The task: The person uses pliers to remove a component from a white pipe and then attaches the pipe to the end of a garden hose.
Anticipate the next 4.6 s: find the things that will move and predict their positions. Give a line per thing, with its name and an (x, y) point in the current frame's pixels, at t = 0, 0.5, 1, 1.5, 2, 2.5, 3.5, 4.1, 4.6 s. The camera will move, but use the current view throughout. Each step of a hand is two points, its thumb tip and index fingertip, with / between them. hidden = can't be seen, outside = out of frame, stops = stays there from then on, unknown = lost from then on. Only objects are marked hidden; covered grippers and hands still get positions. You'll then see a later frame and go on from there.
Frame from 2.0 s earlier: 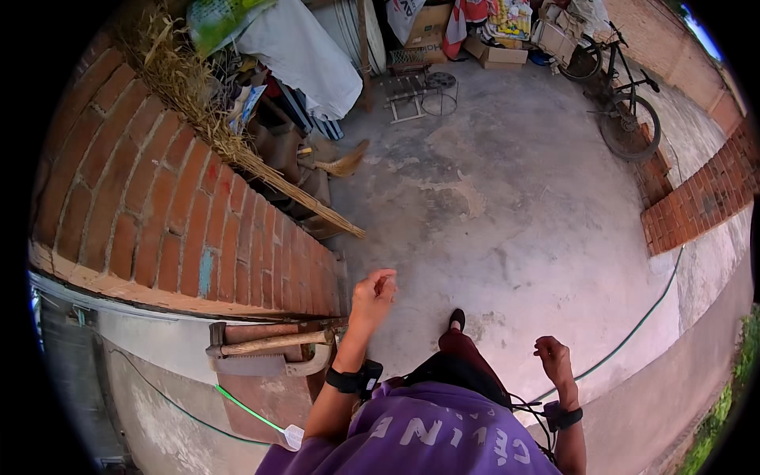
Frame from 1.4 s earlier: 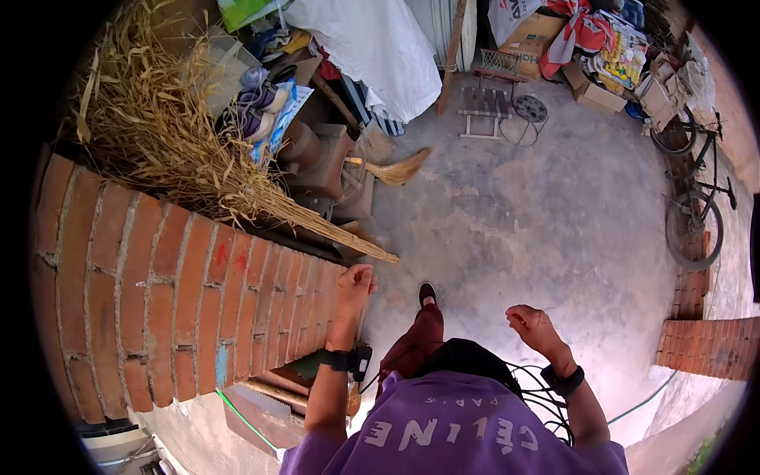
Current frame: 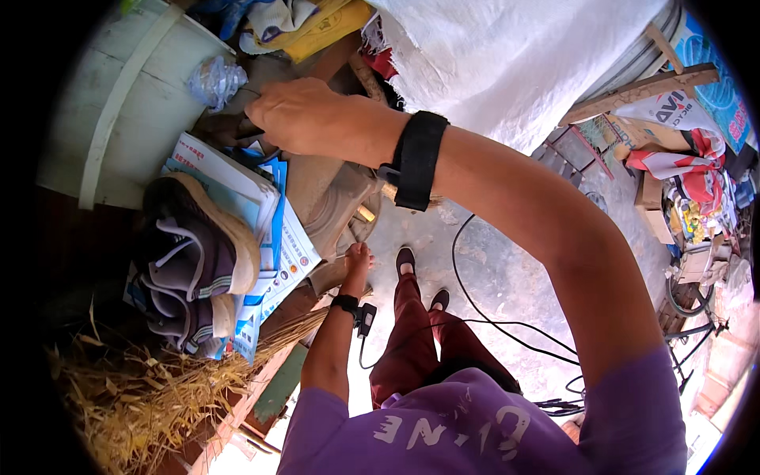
large black-handled metal scissors: (252, 150) (287, 113) (497, 176) (637, 255) outside outside outside outside outside
white pipe with orange fitting: (362, 211) (388, 222) (424, 238) (538, 353) outside outside outside outside outside
left hand: (364, 242)/(365, 244) (373, 217)/(366, 223) (452, 251)/(446, 246) (569, 306)/(559, 296) outside/(466, 447) outside outside outside outside
right hand: (267, 140)/(264, 123) (303, 104)/(309, 96) (523, 233)/(505, 175) (611, 285)/(599, 234) (516, 443)/(484, 377) outside outside outside outside

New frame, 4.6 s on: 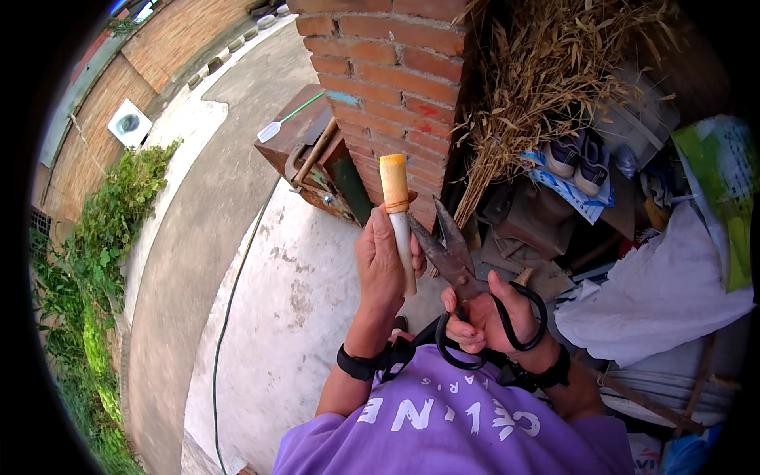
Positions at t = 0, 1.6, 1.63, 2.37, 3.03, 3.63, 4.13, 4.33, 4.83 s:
large black-handled metal scissors: (465, 283) (441, 287) (442, 288) (450, 280) (474, 251) (455, 269) (449, 259) (462, 259) (459, 263)
white pipe with orange fitting: (400, 226) (393, 241) (393, 241) (392, 234) (402, 226) stops
left hand: (375, 211)/(410, 196) (368, 234)/(405, 219) (368, 235)/(405, 219) (378, 233)/(399, 221) (395, 226)/(396, 213) (395, 221)/(418, 220) (390, 224)/(408, 211) (394, 225)/(409, 213) (394, 229)/(404, 207)
right hand: (496, 267)/(450, 308) (449, 296)/(431, 313) (448, 297)/(432, 310) (444, 291)/(441, 291) (479, 271)/(494, 255) (481, 250)/(436, 284) (453, 265)/(445, 279) (453, 267)/(457, 266) (457, 278)/(453, 293)

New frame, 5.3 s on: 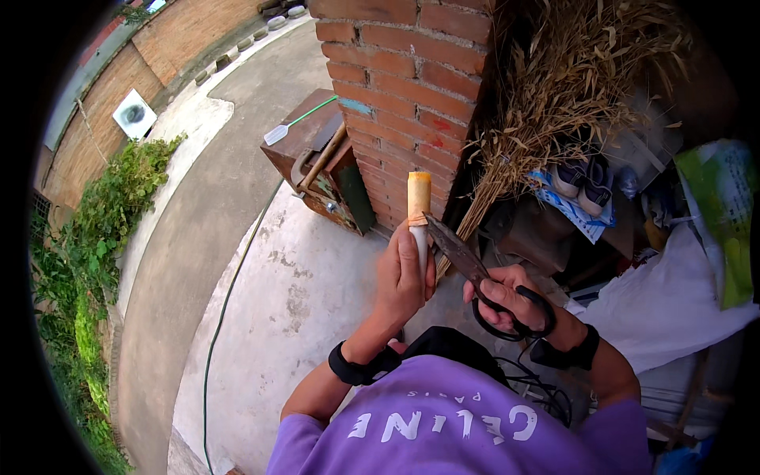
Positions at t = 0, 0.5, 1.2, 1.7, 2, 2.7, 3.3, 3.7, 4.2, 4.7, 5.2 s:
large black-handled metal scissors: (477, 273) (459, 287) (481, 273) (457, 285) (453, 295) (415, 315) (293, 283) (251, 266) (247, 176) (207, 169) (200, 168)
white pipe with orange fitting: (418, 233) (418, 234) (414, 233) (412, 237) (406, 241) (353, 269) (249, 248) (215, 239) (206, 181) (185, 164) (175, 169)
left hand: (409, 234)/(426, 219) (413, 244)/(417, 215) (406, 236)/(419, 222) (380, 216)/(418, 215) (369, 207)/(420, 198) (311, 245)/(321, 216) (229, 248)/(268, 225) (202, 248)/(231, 239) (201, 183)/(211, 184) (177, 169)/(198, 162) (165, 174)/(185, 171)
right hand: (485, 283)/(473, 302) (467, 293)/(446, 312) (493, 288)/(480, 304) (478, 303)/(439, 310) (470, 321)/(437, 317) (451, 315)/(399, 328) (301, 281)/(290, 294) (265, 253)/(248, 289) (246, 182)/(252, 186) (215, 158)/(202, 185) (198, 178)/(201, 172)

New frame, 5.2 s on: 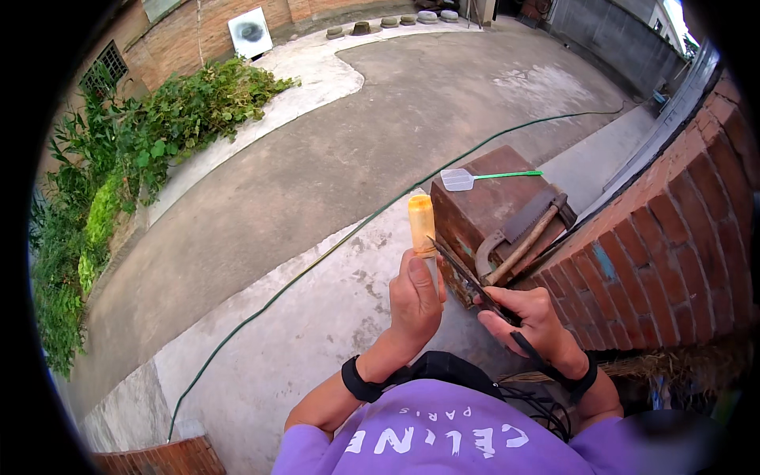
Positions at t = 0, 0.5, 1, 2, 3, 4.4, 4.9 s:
large black-handled metal scissors: (487, 297) (501, 264) (490, 299) (515, 259) (511, 266) (506, 264) (491, 289)
white pipe with orange fitting: (425, 253) (420, 242) (444, 236) (440, 232) (436, 233) (439, 238) (446, 243)
left hand: (410, 260)/(436, 261) (421, 247)/(415, 247) (429, 240)/(459, 245) (440, 236)/(436, 239) (436, 236)/(435, 233) (429, 230)/(447, 244) (433, 233)/(464, 256)
right hand: (483, 316)/(483, 300) (504, 283)/(519, 256) (515, 290)/(470, 326) (514, 280)/(528, 256) (504, 281)/(523, 263) (501, 282)/(515, 260) (517, 291)/(475, 303)

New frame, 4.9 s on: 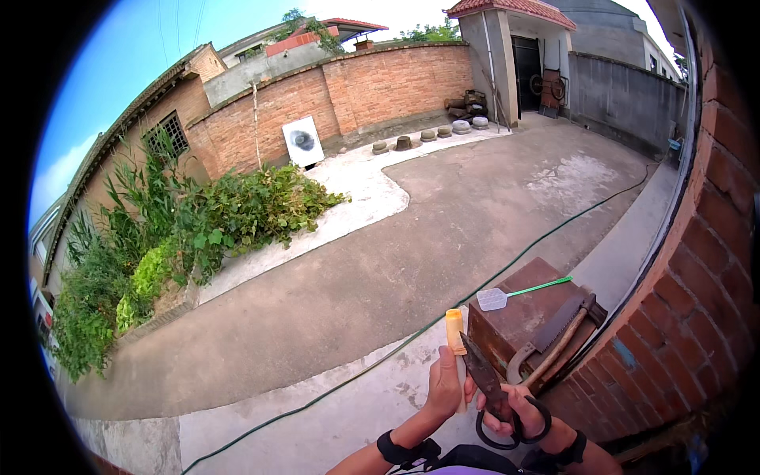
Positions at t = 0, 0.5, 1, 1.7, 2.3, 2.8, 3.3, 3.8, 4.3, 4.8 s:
large black-handled metal scissors: (493, 389) (486, 389) (500, 382) (495, 380) (500, 377) (509, 379) (491, 385) (485, 390) (484, 385) (489, 381)
left hand: (446, 350)/(475, 366) (439, 349)/(476, 355) (444, 355)/(468, 362) (443, 353)/(469, 363) (442, 353)/(467, 370) (441, 356)/(459, 358) (431, 346)/(464, 368) (433, 353)/(469, 361) stops
right hand: (513, 389)/(481, 401) (513, 378)/(471, 410) (485, 395)/(500, 376) (488, 390)/(491, 386) (494, 385)/(500, 372) (495, 391)/(501, 381) (500, 406)/(474, 389) (521, 391)/(463, 404) (481, 397)/(471, 392) (488, 394)/(481, 393)

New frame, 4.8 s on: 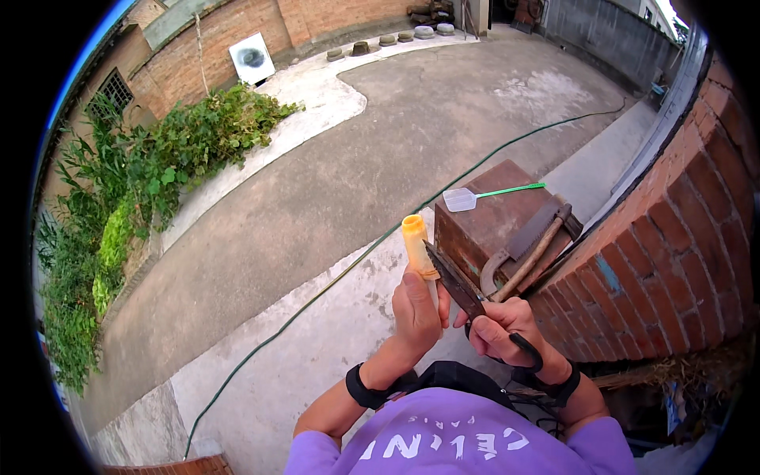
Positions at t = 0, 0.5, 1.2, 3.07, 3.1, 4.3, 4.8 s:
large black-handled metal scissors: (474, 308) (495, 290) (466, 312) (472, 314) (472, 314) (474, 311) (494, 292)
white pipe with orange fitting: (424, 272) (414, 258) (420, 268) (425, 277) (425, 277) (414, 277) (400, 267)
left hand: (405, 271)/(441, 280) (411, 256)/(420, 263) (402, 269)/(447, 274) (404, 272)/(454, 288) (404, 272)/(454, 286) (401, 284)/(436, 287) (391, 268)/(408, 274)
right hand: (474, 325)/(464, 322) (484, 308)/(492, 285) (497, 297)/(453, 345) (519, 305)/(456, 345) (517, 306)/(454, 346) (484, 327)/(470, 342) (485, 313)/(490, 298)

